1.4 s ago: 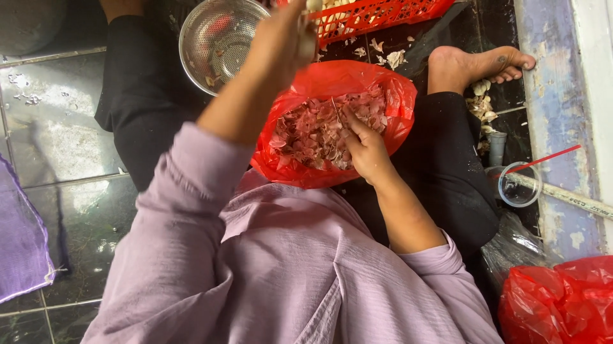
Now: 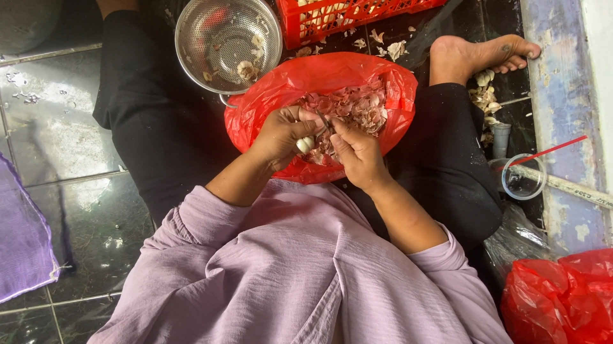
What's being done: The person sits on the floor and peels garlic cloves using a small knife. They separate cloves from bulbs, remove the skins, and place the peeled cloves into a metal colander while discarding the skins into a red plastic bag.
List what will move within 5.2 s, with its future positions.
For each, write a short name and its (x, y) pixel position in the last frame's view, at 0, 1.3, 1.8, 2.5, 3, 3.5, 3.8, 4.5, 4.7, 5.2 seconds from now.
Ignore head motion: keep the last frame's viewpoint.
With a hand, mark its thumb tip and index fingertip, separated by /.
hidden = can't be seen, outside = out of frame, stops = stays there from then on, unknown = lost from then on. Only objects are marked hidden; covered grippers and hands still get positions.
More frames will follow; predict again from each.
small knife with dark handle: (328, 125) (330, 131) (331, 131) (355, 141) (361, 135) (353, 133) (342, 141) (354, 129) (343, 142) (322, 127)
partial garlic bulb with stem: (305, 144) (308, 148) (308, 145) (301, 143) (316, 136) (330, 128) (320, 132) (315, 139) (295, 123) (300, 134)
garlic clove: hidden hidden hidden hidden hidden hidden hidden hidden (335, 126) (312, 127)
left hand: (327, 124)/(323, 123) (324, 128)/(318, 111) (325, 127)/(316, 112) (314, 119)/(320, 108) unknown
right hand: (333, 135)/(327, 117) (333, 135)/(328, 119) (332, 136)/(328, 119) (350, 120)/(346, 103) (354, 119)/(348, 106) (326, 136)/(336, 118) (325, 138)/(328, 129) (328, 132)/(336, 115) (342, 123)/(329, 117) (321, 135)/(317, 117)

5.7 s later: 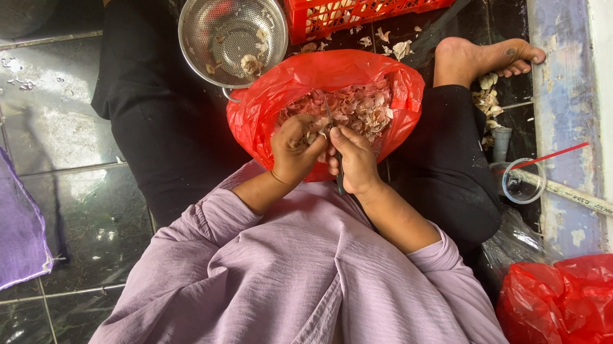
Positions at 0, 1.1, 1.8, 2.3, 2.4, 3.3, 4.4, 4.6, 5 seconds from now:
small knife with dark handle: (336, 148) (346, 125) (345, 122) (322, 128) (322, 128) (349, 157) (346, 152) (343, 150) (330, 131)
partial garlic bulb with stem: (309, 137) (304, 129) (306, 135) (304, 137) (304, 137) (300, 124) stops
garlic clove: (323, 133) (320, 120) (322, 124) (321, 119) stops
left hand: (320, 132)/(312, 141) (316, 116)/(318, 108) (317, 124)/(318, 114) (314, 120)/(315, 117) (314, 120)/(315, 117) (322, 130)/(317, 112) (318, 125)/(319, 112) stops
right hand: (333, 129)/(323, 134) (349, 125)/(341, 124) (345, 130)/(341, 106) (330, 141)/(323, 115) (332, 140)/(324, 116) (338, 139)/(330, 119) (338, 138)/(331, 117) (336, 143)/(329, 118) (334, 142)/(326, 122)

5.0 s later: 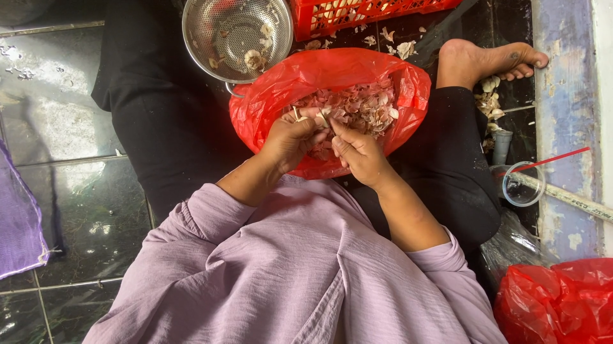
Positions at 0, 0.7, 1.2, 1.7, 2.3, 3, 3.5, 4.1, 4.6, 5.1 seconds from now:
small knife with dark handle: (332, 129) (341, 138) (343, 141) (345, 144) (348, 150) (362, 139) (370, 133) (351, 130) (360, 130) (336, 131)
partial garlic bulb with stem: (301, 119) (306, 131) (306, 123) (304, 123) (305, 125) (310, 76) (319, 98) (329, 123) (315, 123) (298, 115)
garlic clove: (322, 117) (324, 122) (323, 115) (324, 116) (325, 125) (330, 66) hidden hidden hidden hidden
garlic clove: hidden hidden hidden hidden hidden hidden hidden hidden (341, 124) (324, 120)
left hand: (323, 121)/(323, 111) (320, 122)/(325, 114) (325, 125)/(326, 111) (327, 123)/(326, 108) (329, 132)/(325, 119) (333, 70)/(329, 66) unknown
right hand: (336, 140)/(329, 120) (340, 134)/(334, 116) (342, 133)/(337, 112) (340, 134)/(334, 114) (340, 136)/(334, 118) (358, 120)/(355, 110) (361, 119)/(355, 130) (332, 134)/(336, 128) (346, 122)/(342, 113) (339, 139)/(330, 118)

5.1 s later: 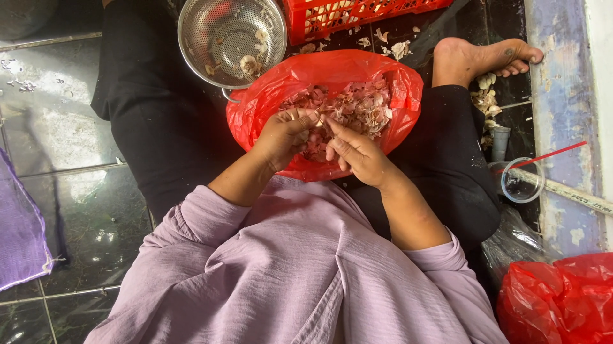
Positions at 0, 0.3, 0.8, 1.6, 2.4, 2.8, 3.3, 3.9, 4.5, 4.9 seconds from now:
small knife with dark handle: (331, 132) (322, 127) (331, 130) (338, 129) (341, 140) (358, 138) (363, 112) (356, 133) (355, 132) (333, 128)
partial garlic bulb with stem: (293, 118) (292, 117) (306, 139) (302, 126) (299, 120) (304, 125) (316, 122) (331, 117) (318, 125) (297, 114)
left hand: (318, 115)/(318, 116) (318, 120)/(317, 120) (315, 114)/(318, 110) (326, 125)/(323, 114) (322, 121)/(319, 108) (322, 135)/(318, 117) outside (344, 129)/(342, 111) (338, 127)/(341, 117) (318, 109)/(320, 109)
right hand: (334, 139)/(324, 119) (331, 140)/(324, 120) (333, 139)/(325, 115) (340, 131)/(334, 112) (337, 134)/(330, 117) (356, 120)/(350, 101) (357, 120)/(363, 96) (342, 133)/(343, 122) (341, 127)/(336, 117) (339, 138)/(329, 119)

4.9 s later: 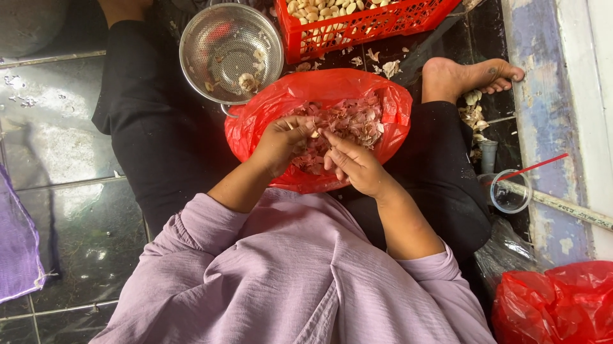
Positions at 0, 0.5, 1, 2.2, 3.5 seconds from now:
small knife with dark handle: (328, 141) (319, 144) (345, 125) (325, 139) (335, 159)
left hand: (313, 123)/(315, 123) (313, 125)/(314, 126) (316, 127)/(319, 127) (321, 136)/(312, 119) (316, 139)/(315, 127)
right hand: (333, 151)/(324, 132) (321, 154)/(313, 133) (345, 136)/(343, 111) (328, 147)/(324, 129) (330, 146)/(324, 135)

